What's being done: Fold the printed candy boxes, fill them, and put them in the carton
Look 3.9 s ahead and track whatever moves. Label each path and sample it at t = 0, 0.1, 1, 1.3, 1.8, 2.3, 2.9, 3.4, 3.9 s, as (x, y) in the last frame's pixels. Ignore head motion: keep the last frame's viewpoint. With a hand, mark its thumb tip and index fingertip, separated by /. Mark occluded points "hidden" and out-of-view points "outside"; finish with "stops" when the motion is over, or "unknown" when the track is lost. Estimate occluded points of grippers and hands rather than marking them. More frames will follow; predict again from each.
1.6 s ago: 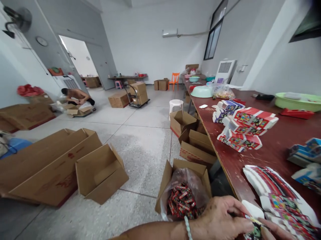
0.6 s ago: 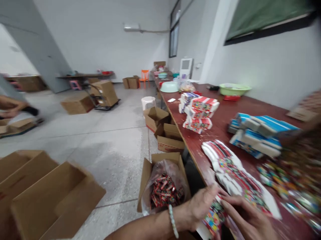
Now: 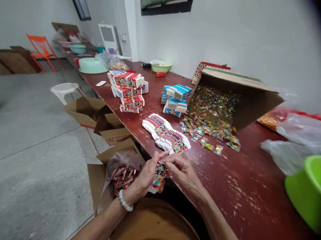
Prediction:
red printed candy box: (159, 176) (159, 175) (152, 186) (165, 176) (172, 177) (168, 180) (165, 184) (162, 183) (162, 182)
small colorful candy packet: (219, 150) (219, 150) (203, 157) (198, 160) (180, 169) hidden hidden hidden hidden
left hand: (159, 153)/(168, 153) (161, 153)/(168, 153) (155, 195)/(159, 189) (172, 179)/(172, 168) (176, 183)/(177, 166) (173, 168)/(176, 165) (171, 164)/(177, 163) (167, 163)/(175, 163) (162, 162)/(166, 163)

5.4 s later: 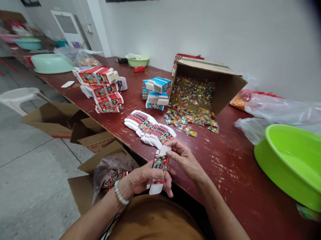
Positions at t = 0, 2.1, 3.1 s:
left hand: (166, 175)/(175, 177) (159, 151)/(169, 160) (162, 152)/(167, 170)

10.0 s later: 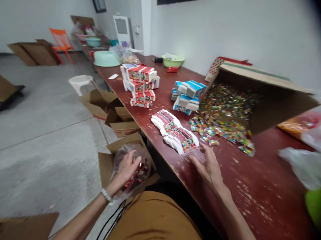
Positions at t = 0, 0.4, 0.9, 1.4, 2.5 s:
red printed candy box: (185, 141) (185, 138) (186, 168) (189, 172) (193, 162)
left hand: (144, 157)/(142, 153) (176, 150)/(179, 140) (193, 171)/(197, 180) (191, 182)/(194, 186) (201, 172)/(195, 172)
right hand: (190, 155)/(198, 143) (188, 145)/(200, 141) (196, 153)/(194, 153) (197, 160)/(192, 148) (197, 155)/(191, 159)

